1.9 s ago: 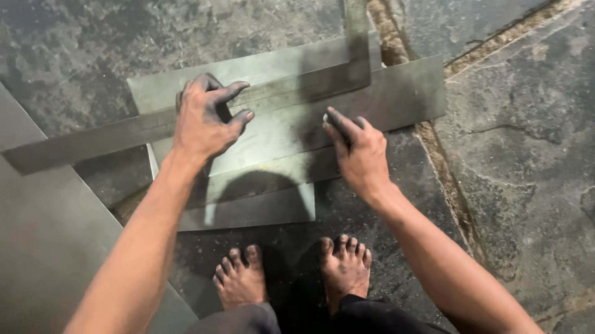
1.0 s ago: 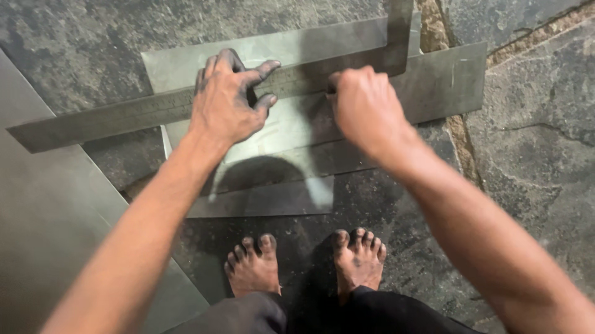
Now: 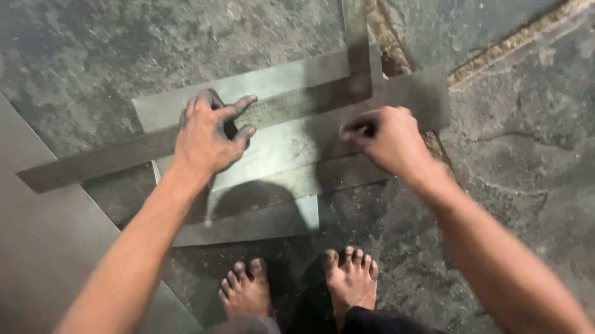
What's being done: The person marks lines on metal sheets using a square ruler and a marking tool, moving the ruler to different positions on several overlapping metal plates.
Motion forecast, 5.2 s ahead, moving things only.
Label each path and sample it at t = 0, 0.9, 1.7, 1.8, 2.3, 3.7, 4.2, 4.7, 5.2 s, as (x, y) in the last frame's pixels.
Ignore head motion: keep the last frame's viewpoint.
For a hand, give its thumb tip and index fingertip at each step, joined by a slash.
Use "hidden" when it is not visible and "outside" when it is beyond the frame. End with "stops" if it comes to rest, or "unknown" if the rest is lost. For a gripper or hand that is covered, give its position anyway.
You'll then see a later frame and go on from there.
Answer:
L-shaped steel square ruler: (273, 109) (271, 118) (283, 147) (282, 147) (280, 150) (282, 157) (284, 152) (284, 148) (279, 149)
small marking tool: (344, 133) (324, 164) (323, 158) (322, 158) (322, 160) (341, 162) (338, 157) (343, 153) (349, 149)
left hand: (251, 133)/(250, 102) (251, 141)/(250, 110) (267, 168)/(265, 138) (267, 168)/(265, 138) (265, 170)/(262, 140) (266, 178)/(265, 148) (265, 173)/(265, 143) (264, 169)/(263, 139) (263, 170)/(261, 140)
right hand: (347, 138)/(353, 127) (331, 172)/(337, 159) (327, 167)/(325, 152) (326, 167)/(324, 152) (329, 170)/(324, 154) (342, 175)/(340, 165) (344, 165)/(341, 153) (344, 193)/(345, 185) (353, 156)/(352, 146)

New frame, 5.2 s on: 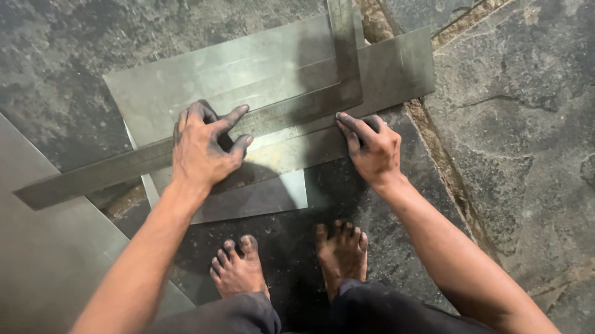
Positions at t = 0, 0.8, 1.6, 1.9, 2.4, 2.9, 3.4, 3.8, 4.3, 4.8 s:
L-shaped steel square ruler: (264, 120) (264, 114) (225, 191) (225, 191) (222, 191) (226, 189) (221, 199) (220, 198) (225, 194) (241, 191)
small marking tool: (338, 117) (328, 128) (276, 171) (276, 171) (273, 170) hidden hidden hidden (275, 169) (295, 167)
left hand: (249, 143)/(245, 111) (250, 141)/(245, 108) (166, 223)/(140, 200) (169, 223)/(143, 201) (169, 223)/(142, 201) (282, 138)/(269, 81) (287, 148)/(276, 81) (292, 149)/(275, 77) (191, 204)/(165, 182) (188, 217)/(161, 197)
right hand: (343, 124)/(341, 113) (323, 160)/(336, 130) (279, 191)/(272, 160) (277, 191)/(272, 160) (275, 188)/(270, 158) (286, 186)/(277, 157) (317, 153)/(311, 113) (321, 158)/(309, 117) (284, 195)/(279, 163) (301, 189)/(296, 155)

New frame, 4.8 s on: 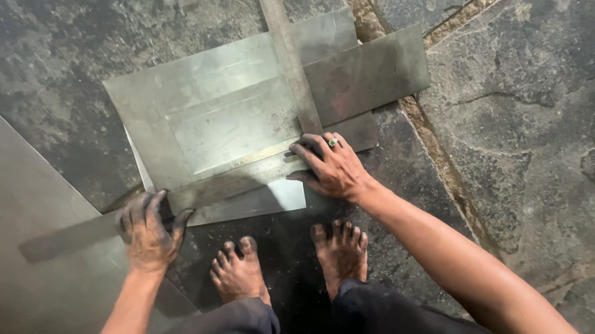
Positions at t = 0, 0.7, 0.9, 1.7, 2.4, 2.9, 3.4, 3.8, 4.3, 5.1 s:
L-shaped steel square ruler: (240, 181) (242, 177) (240, 177) (243, 170) (239, 183) (247, 180) (250, 184) (252, 179) (256, 178) (259, 170)
small marking tool: (291, 155) (290, 151) (290, 152) (342, 135) hidden hidden (303, 154) (304, 153) (305, 151) hidden
left hand: (189, 210)/(161, 190) (190, 209)/(163, 190) (189, 209)/(162, 190) (303, 119)/(291, 51) (307, 126)/(302, 65) (205, 209)/(178, 187) (203, 209)/(177, 190) (204, 207)/(177, 189) (206, 208)/(179, 188) (259, 171)/(244, 136)
right hand: (298, 177)/(292, 143) (297, 174)/(293, 142) (297, 175)/(293, 143) (329, 149)/(324, 122) (344, 146)/(331, 107) (308, 175)/(299, 147) (312, 176)/(308, 145) (312, 175)/(309, 143) (309, 173)/(308, 141) (350, 146)/(348, 126)

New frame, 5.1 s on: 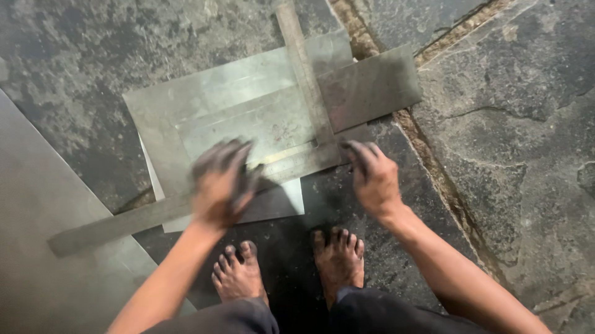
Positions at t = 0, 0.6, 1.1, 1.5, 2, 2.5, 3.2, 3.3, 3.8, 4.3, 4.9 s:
L-shaped steel square ruler: (260, 175) (266, 184) (275, 175) (239, 188) (233, 181) (252, 111) (257, 110) (256, 111) (248, 107) (249, 108) (255, 111)
small marking tool: hidden hidden (372, 137) (451, 80) (381, 113) (314, 146) (317, 146) (317, 146) (281, 115) (300, 129) hidden
long narrow metal plate: (301, 114) (301, 114) (301, 114) (322, 117) (362, 102) (369, 100) stops
left hand: (261, 177)/(247, 143) (320, 149)/(318, 97) (270, 155)/(259, 133) (195, 216)/(173, 180) (192, 209)/(176, 181) (246, 133)/(229, 105) (246, 132)/(229, 106) (245, 131)/(226, 105) (244, 128)/(229, 97) (243, 126)/(228, 96) (246, 135)/(232, 105)
right hand: (348, 155)/(345, 135) (349, 126)/(346, 86) (369, 146)/(366, 142) (415, 88)/(442, 76) (453, 85)/(474, 74) (310, 160)/(318, 131) (313, 159)/(318, 127) (317, 155)/(315, 123) (287, 123)/(284, 111) (300, 133)/(303, 123) (321, 144)/(327, 134)

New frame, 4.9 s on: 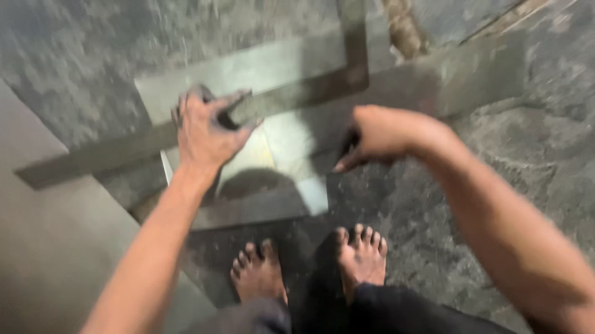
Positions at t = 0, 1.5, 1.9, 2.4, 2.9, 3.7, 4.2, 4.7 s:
L-shaped steel square ruler: (271, 102) (277, 132) (272, 135) (269, 133) (273, 131) (276, 131) (269, 133) (274, 137)
small marking tool: hidden (326, 145) (325, 146) (304, 144) (315, 140) (332, 134) (340, 132) (317, 155)
left hand: (260, 126)/(247, 93) (262, 153)/(252, 124) (264, 154)/(253, 126) (263, 153)/(253, 124) (266, 155)/(255, 126) (264, 152)/(253, 122) (259, 153)/(249, 122) (262, 155)/(253, 125)
right hand: (337, 140)/(343, 131) (329, 153)/(328, 143) (329, 152)/(327, 142) (308, 151)/(305, 139) (323, 188)/(329, 178) (340, 141)/(350, 141) (344, 140)/(343, 130) (335, 173)/(351, 156)

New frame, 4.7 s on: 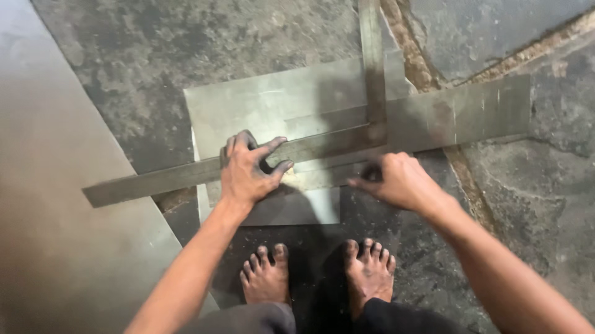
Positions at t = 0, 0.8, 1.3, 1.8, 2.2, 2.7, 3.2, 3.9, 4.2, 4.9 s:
L-shaped steel square ruler: (299, 149) (254, 208) (254, 207) (254, 209) (260, 207) (256, 221) (265, 212) (270, 211) (270, 209) (272, 203)
small marking tool: (337, 167) (306, 196) (307, 196) (316, 187) (323, 180) (332, 170) (318, 197) (321, 199) (321, 196) hidden
left hand: (288, 166)/(281, 138) (209, 232)/(191, 207) (210, 229)/(192, 204) (243, 210)/(226, 176) (315, 186)/(314, 124) (317, 194)/(309, 134) (233, 235)/(216, 207) (235, 228)/(220, 205) (236, 228)/(220, 205) (333, 188)/(338, 129)
right hand: (354, 184)/(368, 169) (310, 215)/(306, 186) (305, 214)/(306, 183) (334, 200)/(334, 171) (338, 183)/(334, 148) (341, 201)/(337, 172) (317, 216)/(319, 187) (319, 216)/(325, 188) (319, 216)/(324, 187) (349, 183)/(358, 149)

